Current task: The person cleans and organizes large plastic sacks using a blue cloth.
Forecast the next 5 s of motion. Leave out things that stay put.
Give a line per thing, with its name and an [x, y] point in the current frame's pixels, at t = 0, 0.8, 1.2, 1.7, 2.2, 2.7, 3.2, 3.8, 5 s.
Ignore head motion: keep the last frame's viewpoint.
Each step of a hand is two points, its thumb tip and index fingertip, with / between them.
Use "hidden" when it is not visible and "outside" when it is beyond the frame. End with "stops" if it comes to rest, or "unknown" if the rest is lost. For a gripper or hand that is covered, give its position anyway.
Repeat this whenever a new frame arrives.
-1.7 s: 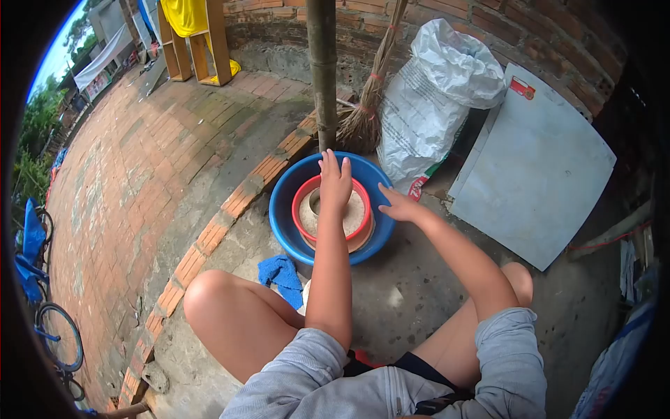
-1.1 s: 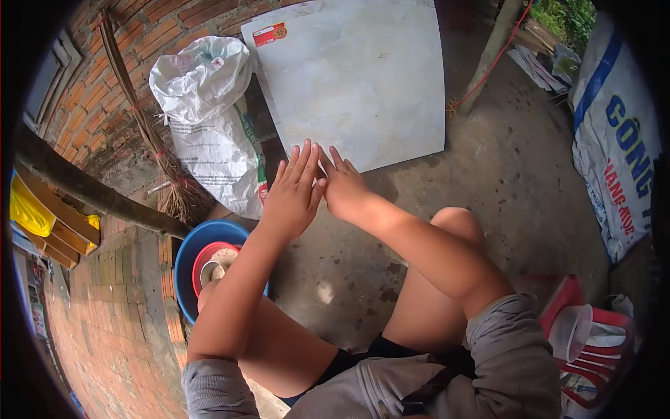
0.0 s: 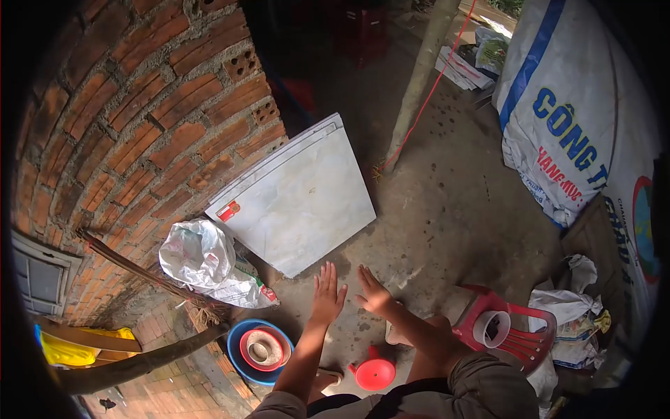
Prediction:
bundle of white sacks with red stripe: [463, 69] [463, 69] [463, 69] [463, 69] [463, 69] [463, 69] [463, 69] [462, 69] [465, 54]
left hand: [346, 287]/[332, 265] [542, 81]/[530, 55] [527, 37]/[515, 25] outside outside outside [457, 16]/[460, 19] [460, 53]/[467, 56] [461, 32]/[465, 39]
right hand: [357, 296]/[360, 268] [552, 78]/[558, 55] [537, 49]/[542, 36] [502, 11]/[503, 4] [470, 1]/outside [466, 13]/[474, 19] [464, 22]/[463, 31] [452, 50]/[445, 55] [458, 32]/[456, 38]

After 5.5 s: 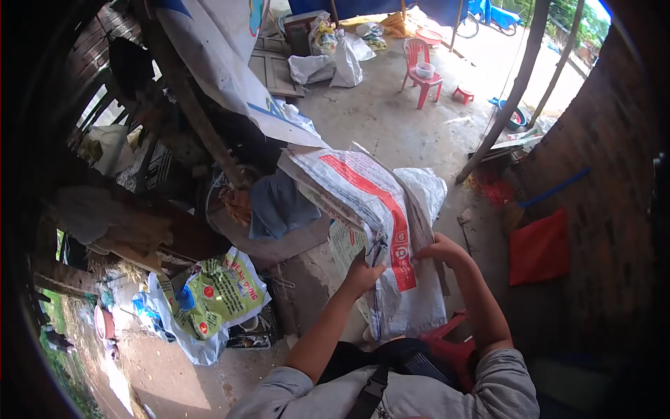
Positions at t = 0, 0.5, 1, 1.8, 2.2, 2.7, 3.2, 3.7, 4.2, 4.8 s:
white pig-print sack with blue edges: [421, 192] [509, 106] [479, 79] [439, 112] [378, 103] [445, 108] [454, 106] [459, 82] [468, 82] [484, 106]
bundle of white sacks with red stripe: [377, 225] [450, 135] [431, 95] [410, 107] [404, 100] [424, 97] [430, 91] [448, 63] [454, 41] [474, 58]
left hand: [384, 265]/[378, 243] [461, 157]/[455, 139] [429, 96]/[426, 91] [401, 111]/[402, 104] [393, 97]/[398, 97] [415, 90]/[418, 92] [434, 74]/[435, 76] [445, 40]/[447, 42] [435, 18]/[437, 19] [476, 37]/[478, 39]
right hand: [417, 256]/[412, 247] [490, 156]/[485, 149] [455, 101]/[450, 98] [419, 114]/[419, 113] [408, 110]/[411, 108] [425, 106]/[429, 105] [439, 98]/[442, 100] [460, 76]/[460, 80] [492, 97]/[492, 102] [496, 120]/[500, 124]

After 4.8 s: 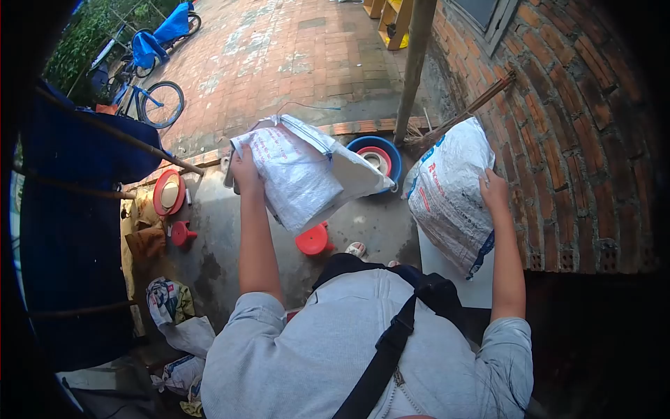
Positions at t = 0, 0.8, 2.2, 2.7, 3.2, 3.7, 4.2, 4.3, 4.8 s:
white pig-print sack with blue edges: [452, 197] [484, 256] [415, 225] [390, 229] stops
bundle of white sacks with red stripe: [304, 173] [409, 225] [371, 280] stops
left hand: [244, 144]/[250, 142] [383, 222]/[377, 220] [422, 250]/[437, 229] [405, 404]/outside outside [362, 167]/[381, 120] [420, 163]/[444, 135] [434, 162]/[459, 136] [469, 249]/[505, 225]
right hand: [481, 177]/[485, 173] [531, 271]/[534, 279] [450, 307]/[464, 291] [424, 193]/[438, 175] [327, 176]/[336, 150] [390, 215]/[401, 199] [469, 193]/[468, 184] [516, 182]/[494, 160] unknown

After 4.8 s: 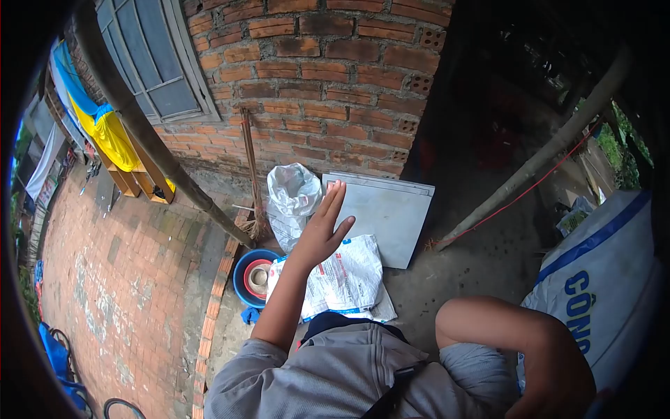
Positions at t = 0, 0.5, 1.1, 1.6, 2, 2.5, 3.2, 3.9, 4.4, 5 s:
white pig-print sack with blue edges: [335, 279] [335, 279] [335, 279] [335, 279] [335, 279] [335, 279] [335, 279] [324, 284] [338, 288] [334, 292]
left hand: [352, 219]/[343, 184] [363, 279]/[351, 248] [291, 343]/[269, 315] [224, 329]/[200, 307] [180, 288]/[171, 276] [218, 299]/[214, 294] [265, 297]/[261, 301] [289, 279]/[285, 275] [243, 279]/[231, 276] [251, 302]/[251, 298]
right hand: outside [427, 240]/[406, 226] [338, 304]/[335, 275] unknown

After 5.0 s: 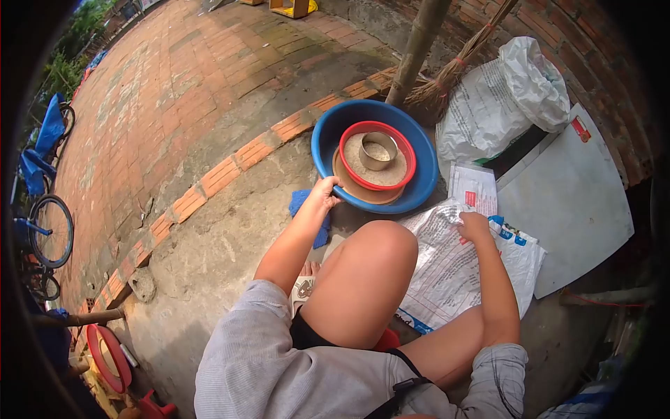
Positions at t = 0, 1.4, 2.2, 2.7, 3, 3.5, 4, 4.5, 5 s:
blue cloth: [304, 207] [304, 207] [304, 207] [304, 207] [304, 207] [304, 207] [304, 207] [304, 207] [323, 206]
blue basin with nested bowls: [375, 157] [192, 307] stops
white pig-print sack with blue edges: [455, 267] [451, 247] [464, 233] [452, 259] [457, 264] [536, 244] [541, 214] [472, 256] [443, 242]
left hand: [341, 183]/[343, 178] [394, 164]/[394, 131] [509, 221]/[519, 225] [481, 226]/[517, 195] [474, 242]/[481, 234] [539, 144]/[541, 132] [494, 208]/[505, 212] [456, 210]/[457, 204] [328, 218]/[320, 209]
right hand: [459, 227]/[463, 222] [478, 204]/[478, 201] [536, 246]/[547, 209] [506, 246]/[507, 239] [514, 268]/[519, 253] [621, 250]/[623, 241] [549, 308]/[551, 281] [457, 235]/[468, 222] [409, 275]/[420, 254]

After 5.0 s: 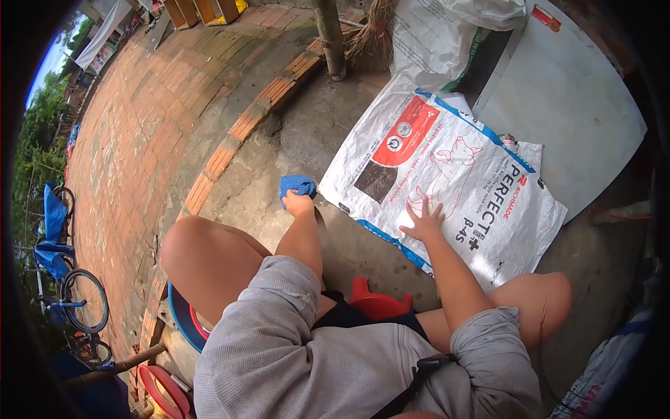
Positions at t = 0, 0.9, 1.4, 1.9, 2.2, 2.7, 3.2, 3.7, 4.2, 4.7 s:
blue cloth: [297, 186] [424, 174] [408, 115] [373, 113] [419, 133] [328, 165] [407, 222] [369, 176] [361, 165] [532, 144]
left hand: [304, 196]/[294, 190] [434, 196]/[440, 175] [404, 134]/[409, 118] [369, 128]/[374, 113] [414, 154]/[422, 137] [332, 171]/[337, 155] [412, 242]/[421, 234] [379, 187]/[384, 171] [367, 166]/[370, 152] [509, 91]/[522, 115]
right hand: [400, 230]/[407, 205] [442, 205]/[454, 189] [442, 203]/[454, 188] [443, 203]/[454, 188] [442, 204]/[454, 188] [438, 205]/[452, 189] [439, 222]/[449, 207] [435, 220]/[446, 205] [443, 227]/[447, 207] [514, 108]/[508, 104]

